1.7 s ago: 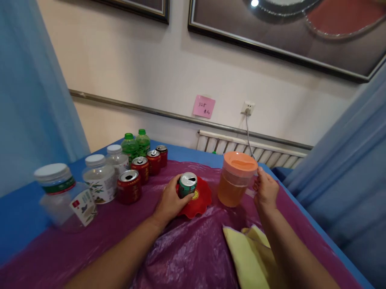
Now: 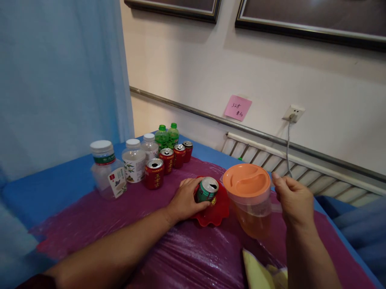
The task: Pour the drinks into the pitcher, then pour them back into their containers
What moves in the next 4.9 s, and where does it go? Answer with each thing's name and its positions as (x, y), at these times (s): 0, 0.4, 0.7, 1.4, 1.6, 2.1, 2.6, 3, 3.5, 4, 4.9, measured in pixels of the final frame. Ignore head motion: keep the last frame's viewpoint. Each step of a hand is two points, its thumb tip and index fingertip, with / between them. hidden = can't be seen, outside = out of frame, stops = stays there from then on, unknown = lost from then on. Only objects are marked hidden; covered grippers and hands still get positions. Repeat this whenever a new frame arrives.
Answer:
clear pitcher with orange lid: (250, 200) (247, 202) (247, 203) (248, 207) (248, 208) (248, 210) (249, 213) stops
left hand: (209, 204)/(209, 180) (210, 205)/(209, 181) (210, 207)/(210, 183) (210, 208)/(210, 184) (211, 209)/(211, 185) (211, 212)/(212, 188) (211, 214)/(212, 190) stops
right hand: (273, 174)/(281, 194) (268, 175)/(278, 195) (266, 176)/(278, 196) (264, 179)/(280, 198) (264, 180)/(280, 198) (263, 181)/(280, 200) (261, 183)/(279, 202) (262, 183)/(279, 202) (262, 183)/(282, 203) stops

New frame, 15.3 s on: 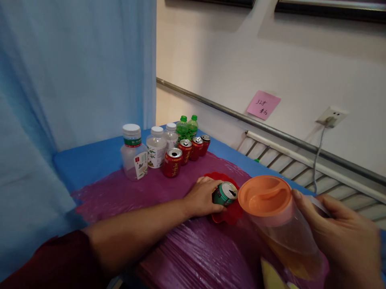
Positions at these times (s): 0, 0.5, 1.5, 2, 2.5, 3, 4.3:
clear pitcher with orange lid: (279, 223) (278, 224) (278, 224) (272, 216) (275, 206) (277, 199) (280, 200)
green drink can: (225, 194) (225, 194) (225, 195) (225, 193) (225, 190) (230, 188) (242, 193)
left hand: (226, 213)/(228, 188) (226, 213)/(228, 188) (226, 214)/(229, 188) (226, 212)/(228, 186) (226, 207)/(225, 180) (223, 201)/(223, 177) (224, 203)/(226, 176)

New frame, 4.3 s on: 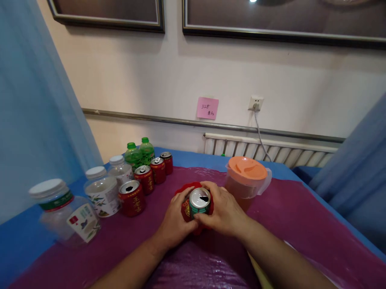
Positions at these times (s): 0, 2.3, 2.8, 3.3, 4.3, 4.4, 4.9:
green drink can: (200, 204) (302, 187) stops
red drink can: (131, 198) (131, 198) (124, 202) (177, 192) (199, 207) (199, 207) (191, 200)
left hand: (199, 217)/(194, 190) (196, 213)/(198, 197) (194, 210)/(199, 200) (194, 203)/(195, 197) (203, 223)/(196, 194) (202, 220)/(198, 194) (198, 210)/(191, 190)
right hand: (198, 217)/(198, 187) (209, 244)/(200, 222) (108, 214)/(134, 189) (171, 203)/(179, 173) (195, 220)/(207, 189) (197, 217)/(206, 190) (218, 210)/(222, 188)

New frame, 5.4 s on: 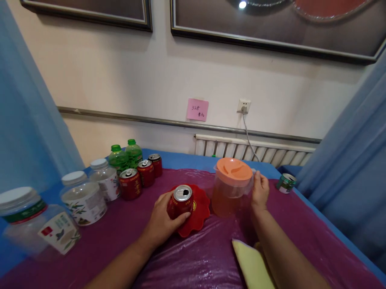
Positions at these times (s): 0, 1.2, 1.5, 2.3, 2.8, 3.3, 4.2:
clear pitcher with orange lid: hidden (226, 189) (228, 190) (229, 193) (227, 196) stops
red drink can: (180, 202) (181, 204) (181, 205) (182, 208) stops
left hand: (187, 211)/(180, 192) (186, 218)/(181, 194) (188, 220)/(181, 195) (189, 223)/(184, 197) (191, 227)/(185, 199) stops

